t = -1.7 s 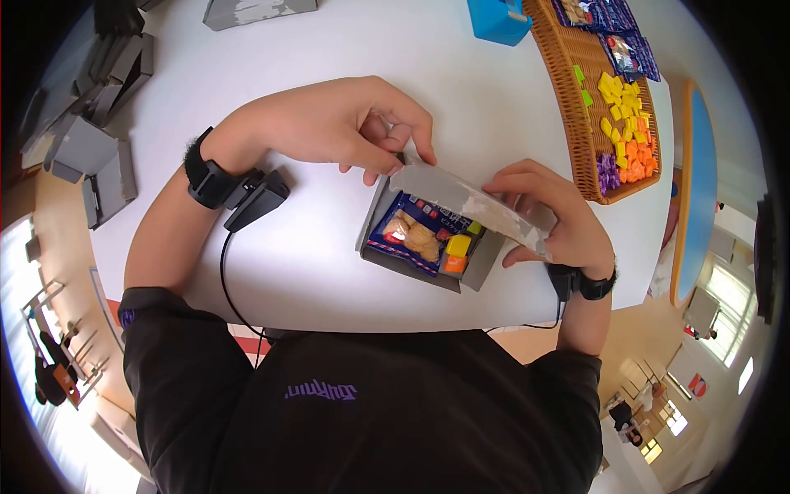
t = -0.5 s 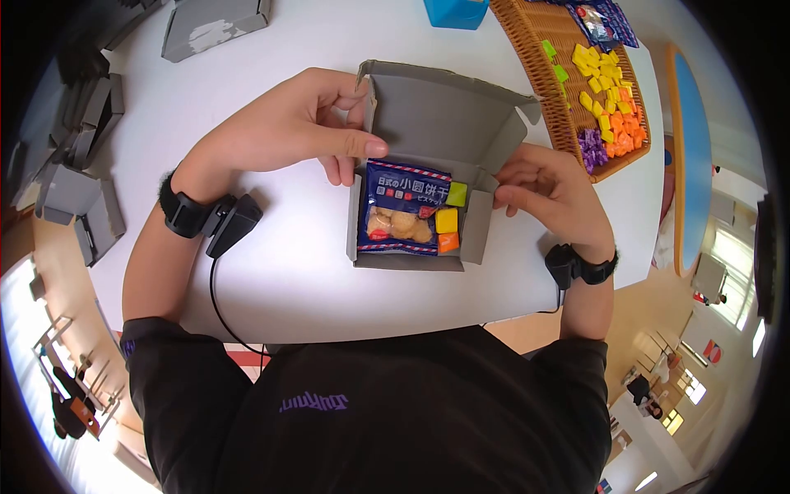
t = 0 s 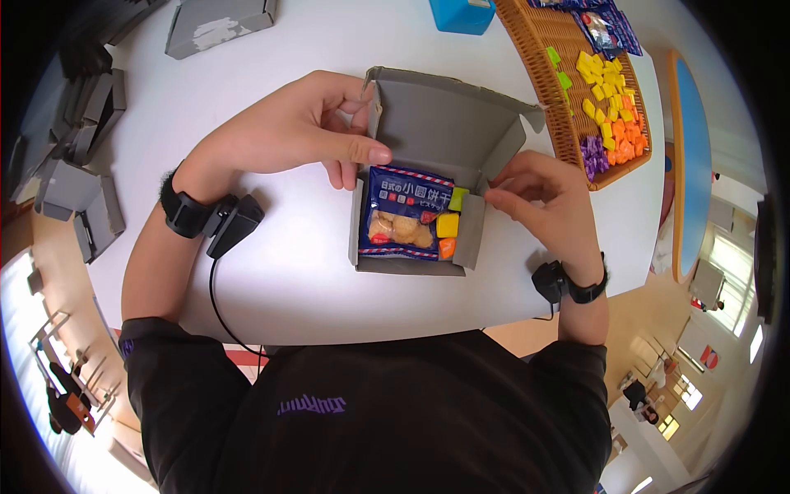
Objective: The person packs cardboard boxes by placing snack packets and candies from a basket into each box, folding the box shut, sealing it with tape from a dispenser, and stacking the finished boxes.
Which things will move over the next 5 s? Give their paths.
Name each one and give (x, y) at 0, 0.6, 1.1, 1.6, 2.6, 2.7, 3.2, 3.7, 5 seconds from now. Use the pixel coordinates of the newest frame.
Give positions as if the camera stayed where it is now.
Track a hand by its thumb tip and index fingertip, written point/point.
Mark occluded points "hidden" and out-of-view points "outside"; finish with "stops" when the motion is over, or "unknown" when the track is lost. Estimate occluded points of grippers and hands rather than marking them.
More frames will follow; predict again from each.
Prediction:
gray cardboard box: (432, 175) (431, 167) (427, 171) (428, 161) (426, 189) (425, 192) (432, 231) (425, 248) (401, 245)
left hand: (386, 156)/(350, 135) (380, 163)/(364, 137) (364, 164)/(381, 128) (371, 157)/(379, 131) (368, 194)/(374, 143) (366, 208)/(370, 157) (342, 203)/(369, 187) (347, 200)/(377, 189) (346, 224)/(365, 198)
right hand: (491, 197)/(498, 184) (486, 227)/(485, 197) (477, 241)/(483, 199) (476, 230)/(483, 188) (468, 231)/(498, 200) (471, 231)/(505, 202) (488, 217)/(496, 194) (486, 237)/(487, 216) (466, 271)/(462, 228)

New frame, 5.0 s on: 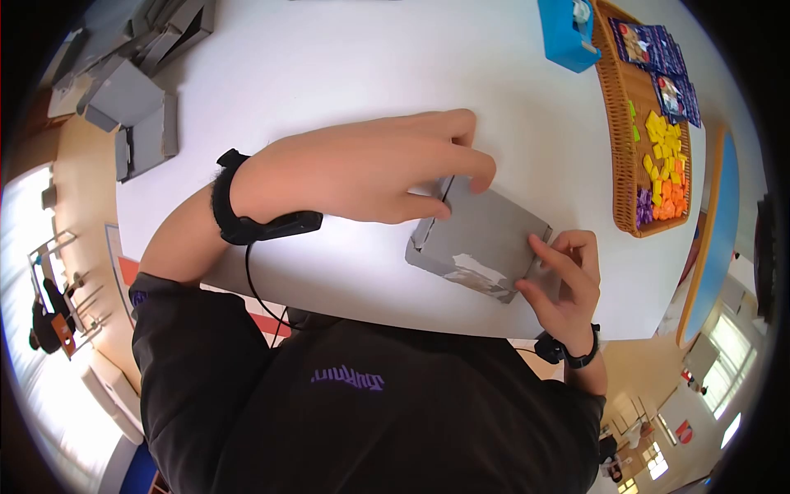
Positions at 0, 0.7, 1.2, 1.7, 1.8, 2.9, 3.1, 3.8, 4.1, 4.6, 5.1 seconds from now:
gray cardboard box: (479, 241) (479, 242) (516, 202) (535, 159) (533, 164) (534, 181) (534, 190) (535, 190) (515, 207) (500, 225) (500, 235)
left hand: (440, 208)/(467, 189) (410, 232)/(421, 212) (440, 210)/(464, 182) (490, 159)/(519, 113) (492, 166)/(523, 115) (460, 202)/(518, 166) (453, 199)/(514, 175) (460, 191)/(519, 171) (449, 163)/(503, 161) (459, 184)/(516, 185) (479, 207)/(500, 165)
right hand: (521, 281)/(531, 240) (514, 299)/(527, 258) (551, 258)/(569, 202) (588, 182)/(585, 154) (589, 185)/(585, 155) (583, 200)/(606, 168) (589, 207)/(611, 172) (597, 212)/(606, 198) (571, 243)/(579, 227) (530, 281)/(543, 228) (516, 288)/(534, 241)

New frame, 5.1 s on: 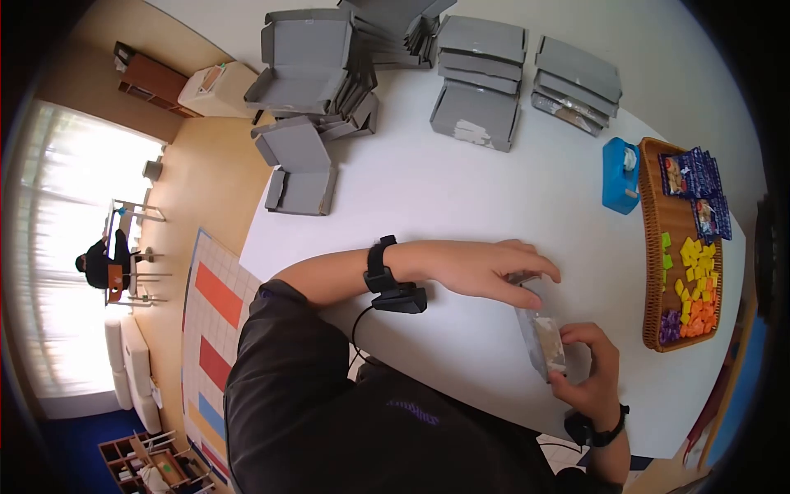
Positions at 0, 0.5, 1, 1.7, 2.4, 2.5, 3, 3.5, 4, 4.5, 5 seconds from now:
gray cardboard box: (544, 336) (508, 366) (563, 212) (568, 143) (561, 143) stops
gray cardboard box: (296, 167) (296, 167) (296, 167) (296, 167) (355, 208) (406, 235) (568, 274) (564, 272) (570, 278) (574, 282) (575, 282)
blue biscuit packet: (711, 219) (711, 219) (711, 219) (711, 219) (711, 219) (711, 219) (711, 219) (711, 219) (711, 219) (708, 218) (733, 246)
left hand: (532, 309)/(552, 286) (465, 374)/(535, 354) (527, 234)/(585, 201) (537, 163)/(569, 139) (405, 296)/(420, 253) (447, 336)/(477, 294) (560, 360)/(604, 328) (564, 226)/(563, 188) (568, 232)/(575, 231) (570, 239)/(583, 240) (571, 247)/(580, 246)
right hand: (548, 375)/(566, 340) (532, 406)/(548, 357) (562, 365)/(588, 316) (562, 369)/(578, 326) (567, 364)/(581, 325) (568, 362)/(583, 324) (594, 339)/(612, 297) (584, 345)/(602, 330) (690, 283)/(698, 269) (708, 225)/(720, 219) (739, 252)/(746, 242)

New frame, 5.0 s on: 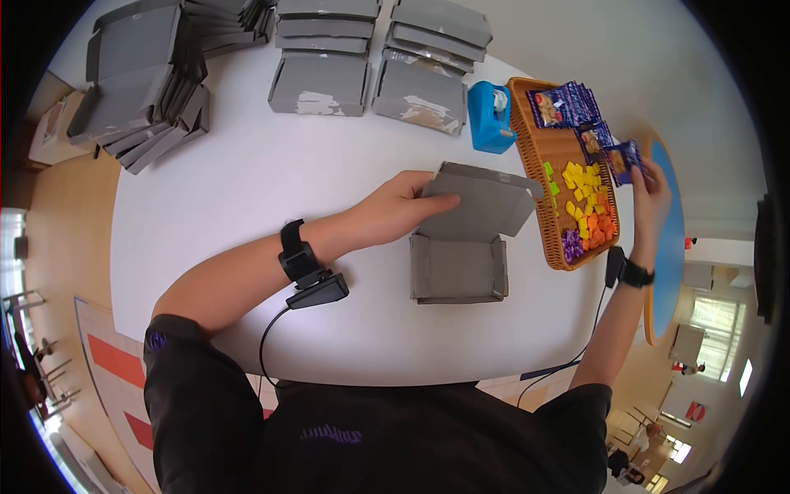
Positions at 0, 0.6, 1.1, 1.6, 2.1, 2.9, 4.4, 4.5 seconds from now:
gray cardboard box: (467, 235) (473, 236) (472, 237) (478, 255) (483, 232) (480, 234) stops
blue biscuit packet: (623, 163) (457, 263) (450, 271) (441, 274) (444, 263) (452, 261) stops
left hand: (454, 201)/(461, 196) (463, 211)/(478, 201) (445, 237)/(482, 204) (423, 249)/(487, 211) (458, 200)/(464, 196) (457, 202)/(461, 191) (452, 206)/(456, 195) (450, 208)/(454, 196)
right hand: (632, 168)/(637, 158) (468, 261)/(475, 237) (459, 273)/(468, 243) (453, 296)/(457, 255) (458, 288)/(463, 253) (554, 208)/(557, 202) (502, 256)/(509, 244) (522, 247)/(527, 236)

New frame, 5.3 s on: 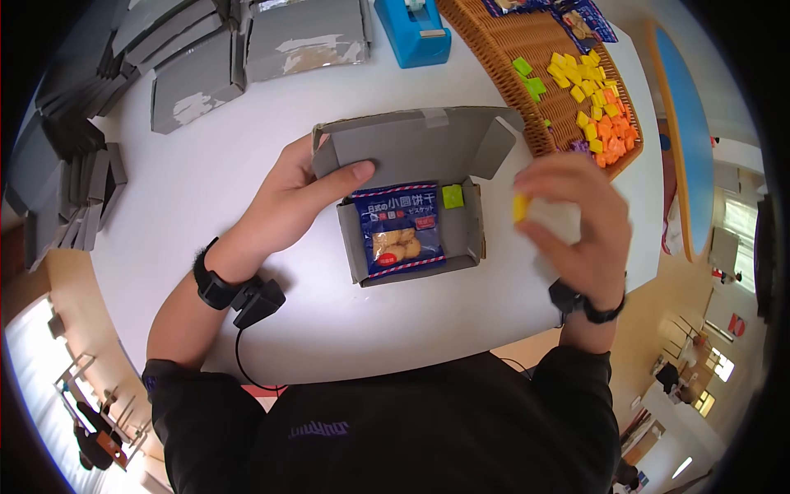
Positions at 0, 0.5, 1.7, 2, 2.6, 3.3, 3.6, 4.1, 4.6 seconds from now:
yellow candy: (520, 207) (454, 223) (457, 215) stops
purple candy: hidden hidden (570, 159) (571, 161) (460, 256) (457, 236) stops
left hand: (364, 165)/(381, 139) (363, 167)/(380, 140) (361, 163)/(371, 142) (362, 164)/(376, 143) (364, 165)/(379, 140) (364, 166)/(381, 139) (364, 166)/(381, 138) (364, 166)/(381, 139) (353, 166)/(364, 130)
right hand: (521, 206)/(524, 172) (469, 237)/(462, 217) (573, 169)/(569, 154) (567, 163)/(566, 152) (470, 266)/(470, 250) (469, 240)/(466, 226) (470, 245)/(468, 232) (462, 266)/(467, 256) (615, 132)/(621, 123)

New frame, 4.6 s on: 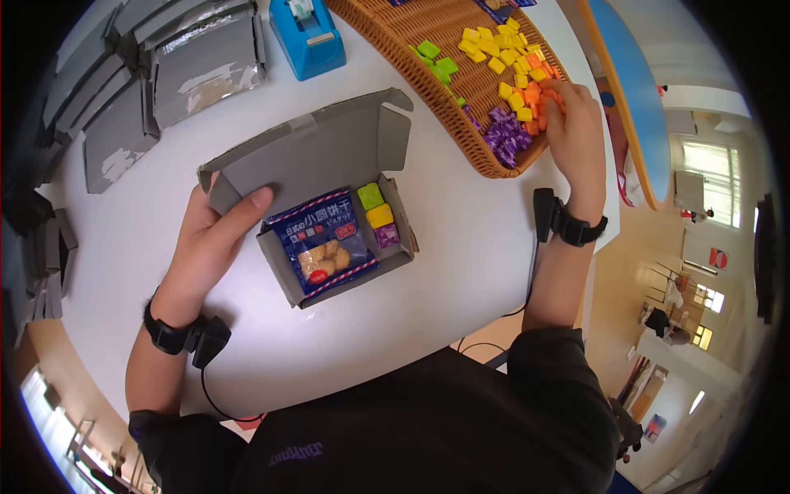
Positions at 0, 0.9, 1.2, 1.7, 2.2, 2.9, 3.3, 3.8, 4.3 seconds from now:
gray cardboard box: (323, 195) (317, 204) (319, 203) (314, 211) (348, 240) (360, 242) (349, 248) stops
orange candy: (547, 98) (381, 240) (378, 223) (380, 219) hidden hidden hidden hidden hidden
left hand: (258, 194)/(267, 154) (268, 192)/(285, 161) (270, 193)/(284, 162) (224, 245)/(243, 183) (262, 262)/(286, 226) (301, 288)/(318, 259) (295, 285)/(309, 257) (285, 306)/(303, 257) (292, 300)/(298, 252)
right hand: (542, 97)/(548, 86) (396, 245)/(387, 230) (385, 218)/(378, 210) (420, 167)/(421, 107) (413, 198)/(398, 160) (439, 232)/(400, 187) (428, 242)/(393, 207) (430, 238)/(392, 222) (435, 262)/(394, 224)

